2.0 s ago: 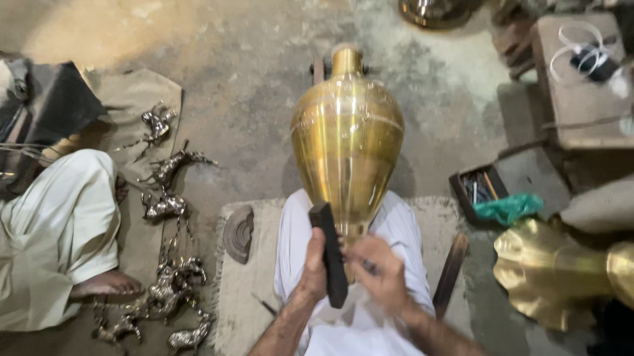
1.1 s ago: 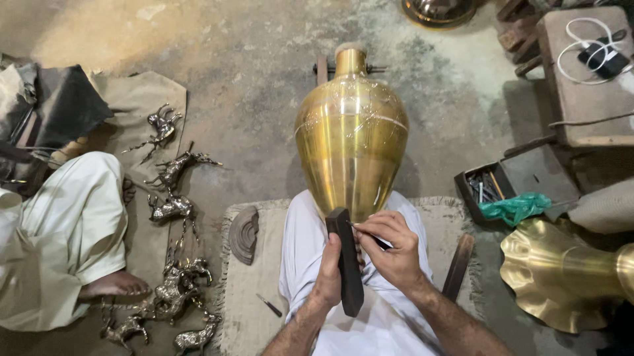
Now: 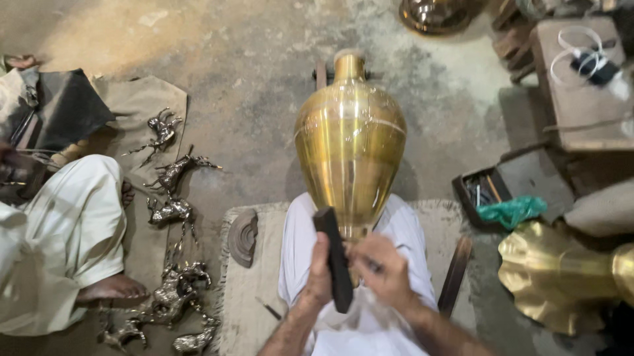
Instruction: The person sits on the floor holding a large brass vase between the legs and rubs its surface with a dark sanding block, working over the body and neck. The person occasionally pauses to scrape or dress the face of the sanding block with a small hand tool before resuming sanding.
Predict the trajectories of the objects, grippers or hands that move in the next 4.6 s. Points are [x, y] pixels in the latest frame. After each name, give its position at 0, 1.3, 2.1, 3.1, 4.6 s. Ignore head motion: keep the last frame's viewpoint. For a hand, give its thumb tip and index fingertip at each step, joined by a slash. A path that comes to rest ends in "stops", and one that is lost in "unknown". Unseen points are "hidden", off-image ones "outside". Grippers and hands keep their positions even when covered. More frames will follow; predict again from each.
dark rectangular sanding block: [334, 259] [342, 263] [337, 259] [319, 250] [335, 258]
small thin metal hand tool: [369, 262] [372, 242] [368, 249] [355, 279] [368, 260]
left hand: [319, 233]/[350, 247] [322, 236]/[351, 242] [316, 234]/[346, 241] [304, 230]/[334, 232] [317, 234]/[344, 239]

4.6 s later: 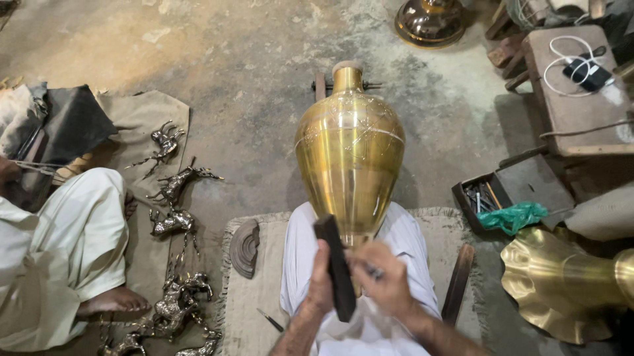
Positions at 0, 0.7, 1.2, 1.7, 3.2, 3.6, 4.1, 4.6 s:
small thin metal hand tool: [369, 269] [372, 250] [368, 270] [363, 287] [372, 280] [371, 280] [364, 292] [371, 263]

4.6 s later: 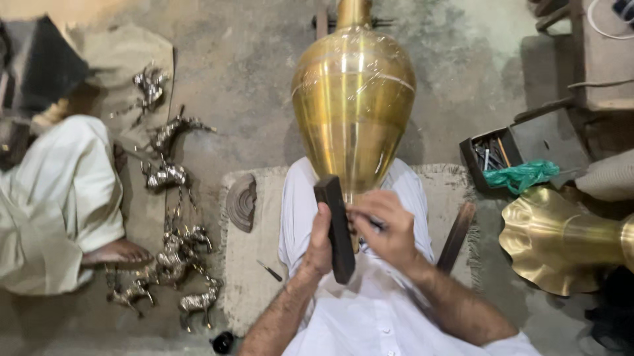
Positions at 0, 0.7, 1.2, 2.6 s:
dark rectangular sanding block: [336, 228] [326, 219] [320, 215] [315, 217]
small thin metal hand tool: [371, 221] [364, 237] [376, 221] [355, 226]
left hand: [316, 204]/[352, 210] [309, 198]/[339, 200] [295, 197]/[328, 194] [274, 205]/[328, 195]

